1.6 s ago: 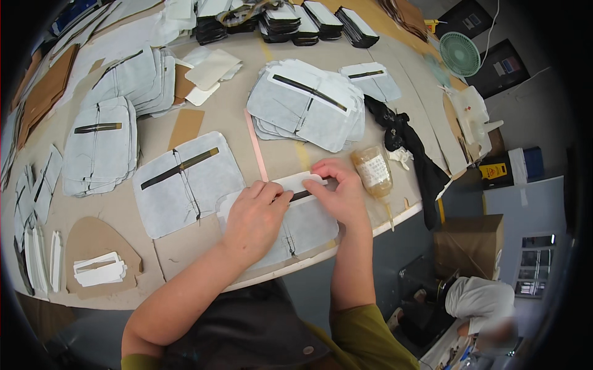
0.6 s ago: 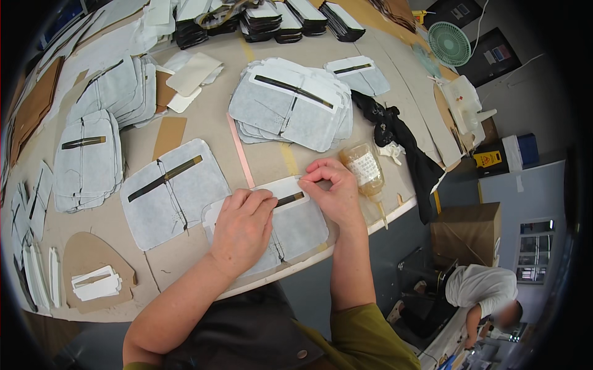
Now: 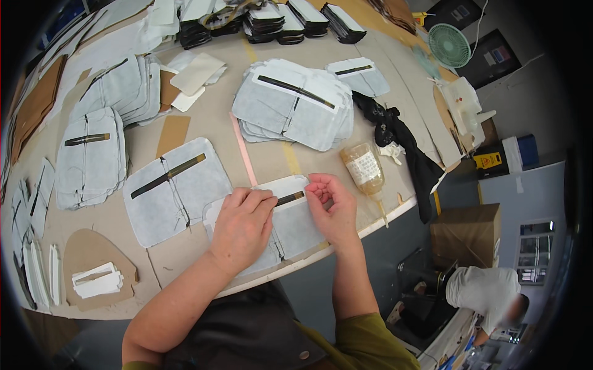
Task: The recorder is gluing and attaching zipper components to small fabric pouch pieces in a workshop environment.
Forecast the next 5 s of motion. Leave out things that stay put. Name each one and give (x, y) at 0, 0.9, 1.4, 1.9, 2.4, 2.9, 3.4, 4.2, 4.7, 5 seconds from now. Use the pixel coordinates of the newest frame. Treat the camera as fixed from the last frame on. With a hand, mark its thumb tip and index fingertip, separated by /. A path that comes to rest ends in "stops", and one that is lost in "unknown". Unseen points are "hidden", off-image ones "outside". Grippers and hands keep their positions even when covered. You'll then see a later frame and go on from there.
light gray slotted fabric panel: (277, 227) (274, 226) (267, 228) (271, 233) (271, 230) (267, 230) (262, 233) (263, 232) stops
white slotted zipper frame: (279, 191) (273, 186) (262, 197) (263, 199) (263, 197) (259, 205) stops
left hand: (267, 215)/(275, 201) (261, 223)/(283, 201) (249, 237)/(263, 211) (266, 246)/(269, 219) (265, 246)/(267, 217) (258, 257)/(253, 225) (233, 262)/(227, 234) stops
right hand: (308, 192)/(310, 177) (305, 194)/(305, 180) (308, 195)/(305, 183) (287, 197)/(286, 188) (288, 193)/(286, 184) (283, 208)/(276, 195) (277, 213)/(277, 193) (280, 212)/(279, 196) (246, 222)/(234, 210) (246, 222)/(233, 208)

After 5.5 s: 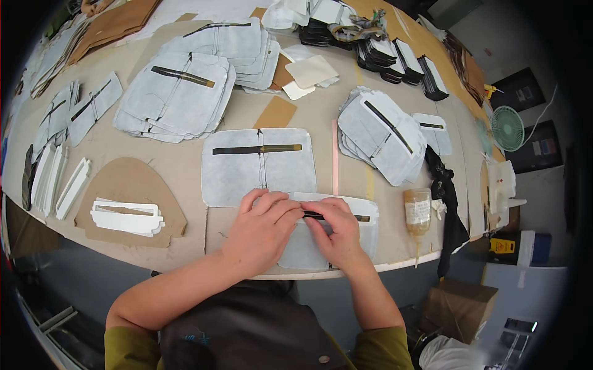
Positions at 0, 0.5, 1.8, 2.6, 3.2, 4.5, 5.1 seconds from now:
left hand: (289, 232)/(299, 213) (286, 230)/(297, 205) (328, 240)/(349, 227) (328, 241)/(347, 227) (319, 255)/(334, 228) (293, 265)/(306, 235) (286, 259)/(299, 230)
right hand: (310, 221)/(305, 204) (356, 214)/(360, 197) (358, 219)/(365, 208) (362, 229)/(368, 215) (361, 224)/(368, 214) (349, 231)/(368, 211) (353, 228)/(370, 210)

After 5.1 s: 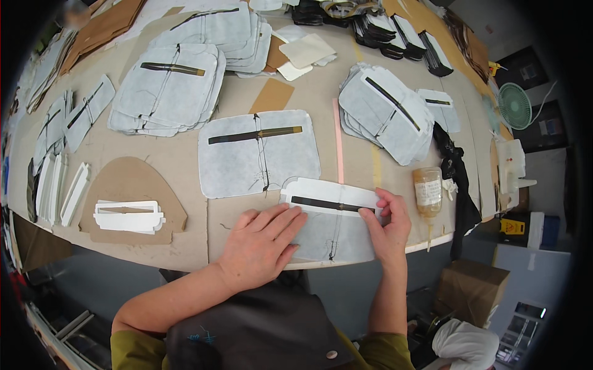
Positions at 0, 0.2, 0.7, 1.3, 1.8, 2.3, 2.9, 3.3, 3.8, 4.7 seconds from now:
light gray slotted fabric panel: (332, 221) (331, 222) (349, 191) (392, 120) stops
light gray slotted fabric panel: (258, 153) (258, 153) (258, 153) (257, 149) (333, 211) (335, 213) (337, 214) stops
white slotted zipper frame: (334, 198) (332, 196) (350, 168) (402, 107) stops
left hand: (291, 249)/(303, 218) (291, 250)/(299, 217) (289, 247)/(294, 218) (260, 192)/(274, 171) (317, 258)/(334, 243) unknown
right hand: (361, 213)/(377, 193) (363, 206)/(378, 190) (386, 164)/(395, 148) (359, 149)/(366, 126) (378, 196)/(386, 175) (386, 208)/(395, 191) (346, 209)/(354, 181) (348, 208)/(357, 182) (388, 208)/(396, 191) (354, 215)/(365, 197)

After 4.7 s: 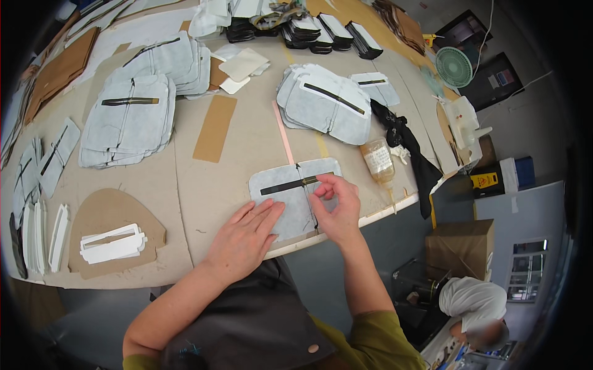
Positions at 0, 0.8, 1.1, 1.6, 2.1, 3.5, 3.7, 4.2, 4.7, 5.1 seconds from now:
glue squeeze bottle: (377, 161) (377, 161) (374, 159) (354, 70) (55, 175) (67, 189) (74, 188) (92, 179) (57, 165) (50, 198)
left hand: (273, 238)/(280, 206) (250, 252)/(249, 237) (151, 260)/(150, 267) (109, 268)/(102, 263) (111, 259)/(104, 255) stops
right hand: (315, 198)/(320, 178) (396, 169)/(414, 155) (380, 165)/(391, 148) (388, 89)/(375, 57) (52, 198)/(58, 165) (69, 211)/(70, 184) (76, 209)/(77, 181) (99, 199)/(101, 167) (64, 171)/(76, 133) (61, 222)/(57, 191)

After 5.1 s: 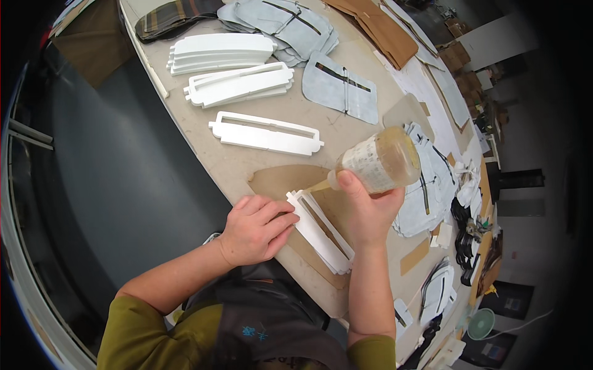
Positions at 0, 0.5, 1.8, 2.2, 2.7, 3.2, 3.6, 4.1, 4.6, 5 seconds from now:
glue squeeze bottle: (377, 163) (378, 155) (417, 227) (411, 238) (366, 171) (366, 180) (376, 197) (398, 224) (438, 331) (416, 333)
left hand: (285, 227)/(294, 219) (283, 228)/(295, 218) (273, 220)/(286, 214) (273, 219)/(286, 211) (275, 215)/(296, 203) (274, 216)/(295, 203) (271, 214)/(291, 203) (273, 211)/(287, 204) (304, 248)/(317, 241) (320, 253)/(323, 252)
right hand: (340, 172)/(366, 152) (348, 163)/(375, 143) (399, 228)/(413, 214) (419, 240)/(407, 225) (337, 178)/(363, 153) (341, 189)/(363, 165) (353, 207)/(373, 182) (378, 235)/(394, 211) (435, 333)/(438, 326) (414, 332)/(431, 329)

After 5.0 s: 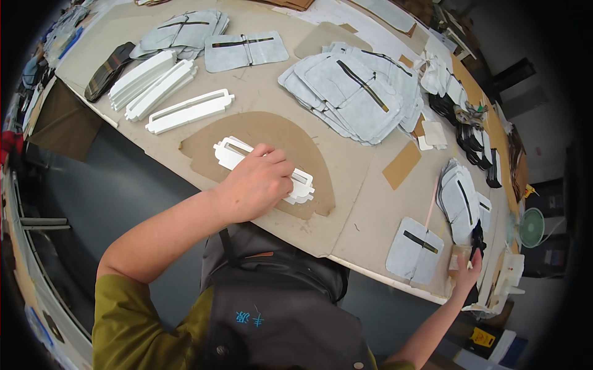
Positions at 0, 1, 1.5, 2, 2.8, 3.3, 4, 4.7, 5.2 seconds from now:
white slotted zipper frame: (264, 170) (263, 169) (265, 169) (282, 152) (164, 35) (385, 168) (425, 244) (408, 236) (405, 236)
left hand: (281, 194)/(282, 191) (282, 196)/(279, 192) (279, 198)/(281, 190) (277, 167)/(279, 158) (137, 41)/(141, 35) (373, 163)/(376, 157) (397, 229)/(401, 197) (391, 219)/(385, 216) (385, 221)/(377, 215)
right hand: (458, 258)/(475, 248) (285, 223)/(289, 199) (286, 224)/(290, 200) (286, 224)/(290, 199) (291, 191)/(295, 186) (409, 196)/(424, 187) (449, 255)/(453, 244) (425, 241)/(427, 239) (423, 241)/(426, 244)

